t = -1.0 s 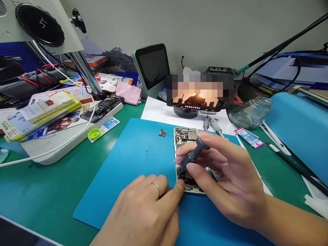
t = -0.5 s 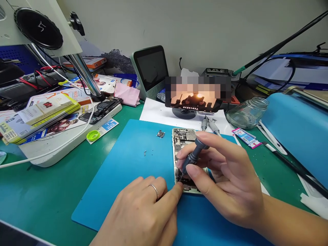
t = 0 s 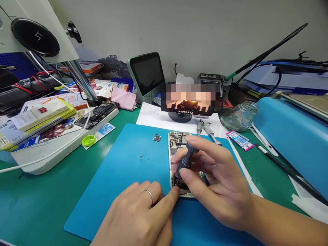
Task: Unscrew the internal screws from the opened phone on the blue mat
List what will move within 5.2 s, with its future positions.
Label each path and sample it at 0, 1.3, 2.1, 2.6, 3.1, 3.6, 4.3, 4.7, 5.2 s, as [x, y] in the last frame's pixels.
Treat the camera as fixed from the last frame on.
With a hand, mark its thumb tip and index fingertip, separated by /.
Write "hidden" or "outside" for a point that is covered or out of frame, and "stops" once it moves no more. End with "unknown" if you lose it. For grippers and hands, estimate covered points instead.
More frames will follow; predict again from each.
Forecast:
dark gray precision screwdriver: [185, 162] [184, 160] [188, 159] [191, 156] [192, 156] [191, 155] [193, 157] stops
left hand: [162, 201]/[179, 188] [161, 202]/[179, 186] [162, 202]/[181, 184] [165, 199]/[179, 185] [165, 199]/[181, 184] [162, 199]/[177, 179] [162, 199]/[174, 172] [161, 199]/[174, 173] [154, 199]/[178, 181]
right hand: [184, 174]/[187, 142] [184, 167]/[186, 137] [188, 168]/[195, 138] [191, 163]/[201, 132] [191, 164]/[204, 132] [188, 160]/[193, 130] [187, 162]/[193, 133] [186, 165]/[193, 136] [187, 163]/[193, 134]

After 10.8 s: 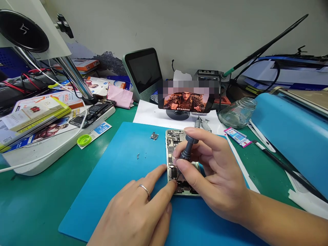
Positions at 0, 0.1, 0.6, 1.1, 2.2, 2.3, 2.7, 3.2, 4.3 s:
dark gray precision screwdriver: [186, 154] [185, 155] [185, 154] [187, 155] [185, 155] [185, 155] [186, 154] [186, 154] [196, 155]
left hand: [160, 199]/[177, 177] [160, 199]/[176, 178] [160, 199]/[176, 177] [161, 199]/[177, 177] [160, 200]/[176, 180] [161, 199]/[177, 179] [160, 199]/[176, 179] [162, 200]/[176, 180] [168, 192]/[165, 172]
right hand: [181, 161]/[184, 132] [181, 161]/[184, 132] [181, 161]/[185, 132] [181, 161]/[186, 131] [180, 162]/[181, 133] [181, 162]/[182, 132] [180, 160]/[183, 131] [182, 159]/[184, 131] [190, 161]/[206, 127]

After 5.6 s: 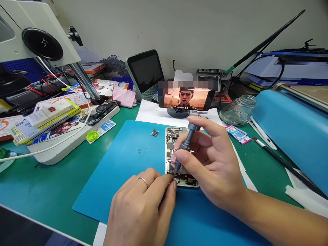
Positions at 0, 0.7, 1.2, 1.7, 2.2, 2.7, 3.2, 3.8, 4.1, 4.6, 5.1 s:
dark gray precision screwdriver: [185, 147] [184, 149] [184, 148] [186, 150] [184, 152] [182, 153] [180, 159] [187, 161] [185, 166] stops
left hand: [167, 179]/[172, 183] [165, 179]/[171, 182] [164, 181]/[169, 180] [166, 185]/[173, 183] [169, 186]/[177, 181] [170, 187]/[174, 189] [169, 185]/[175, 192] [169, 188]/[179, 190] [167, 188]/[178, 188] stops
right hand: [178, 150]/[187, 121] [177, 154]/[187, 122] [178, 151]/[187, 122] [181, 157]/[191, 127] [179, 159]/[185, 130] [178, 159]/[180, 132] [176, 163]/[173, 142] [181, 164]/[185, 145] [189, 170]/[185, 152] [192, 165]/[184, 151] [192, 164]/[179, 152]

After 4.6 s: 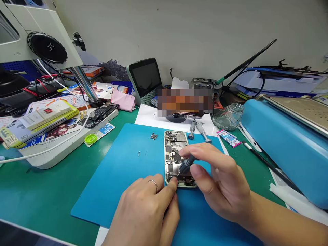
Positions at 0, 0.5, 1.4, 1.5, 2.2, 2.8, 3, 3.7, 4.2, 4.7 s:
dark gray precision screwdriver: [185, 166] [183, 167] [190, 172] [190, 171] [192, 168] [183, 165] [183, 164] [185, 163] [184, 164] [181, 164]
left hand: [167, 189]/[175, 191] [167, 188]/[175, 190] [177, 111]/[174, 100] [181, 101]/[178, 89] [186, 115]/[186, 115] [165, 199]/[179, 182] [165, 198]/[180, 181] [165, 196]/[178, 182] [165, 196]/[177, 187] [165, 198]/[178, 185]
right hand: [191, 166]/[186, 153] [191, 165]/[181, 154] [186, 174]/[182, 163] [185, 174]/[181, 162] [189, 170]/[184, 160] [189, 163]/[179, 152] [189, 163]/[178, 153] [191, 164]/[182, 153] [187, 168]/[177, 157] [183, 170]/[175, 154]

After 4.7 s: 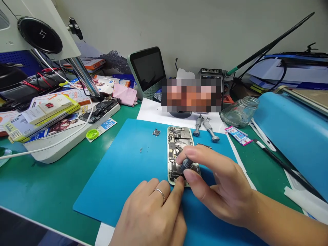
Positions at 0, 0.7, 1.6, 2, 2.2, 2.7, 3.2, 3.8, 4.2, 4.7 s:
dark gray precision screwdriver: [187, 165] [187, 162] [192, 154] [190, 155] [190, 153] [197, 152] [192, 154] [188, 153] [188, 152] [188, 150]
left hand: [168, 197]/[182, 184] [170, 197]/[183, 178] [173, 195]/[183, 178] [174, 196]/[182, 178] [175, 197]/[183, 177] [174, 200]/[183, 181] [178, 202]/[189, 185] [172, 196]/[181, 198] [167, 189]/[173, 186] [168, 191]/[173, 184]
right hand: [188, 171]/[180, 155] [187, 168]/[185, 150] [191, 157]/[197, 131] [189, 158]/[191, 134] [188, 156]/[190, 134] [191, 154]/[200, 133] [187, 158]/[195, 138] [186, 159]/[192, 136] [187, 156]/[192, 133] [187, 154]/[192, 130]

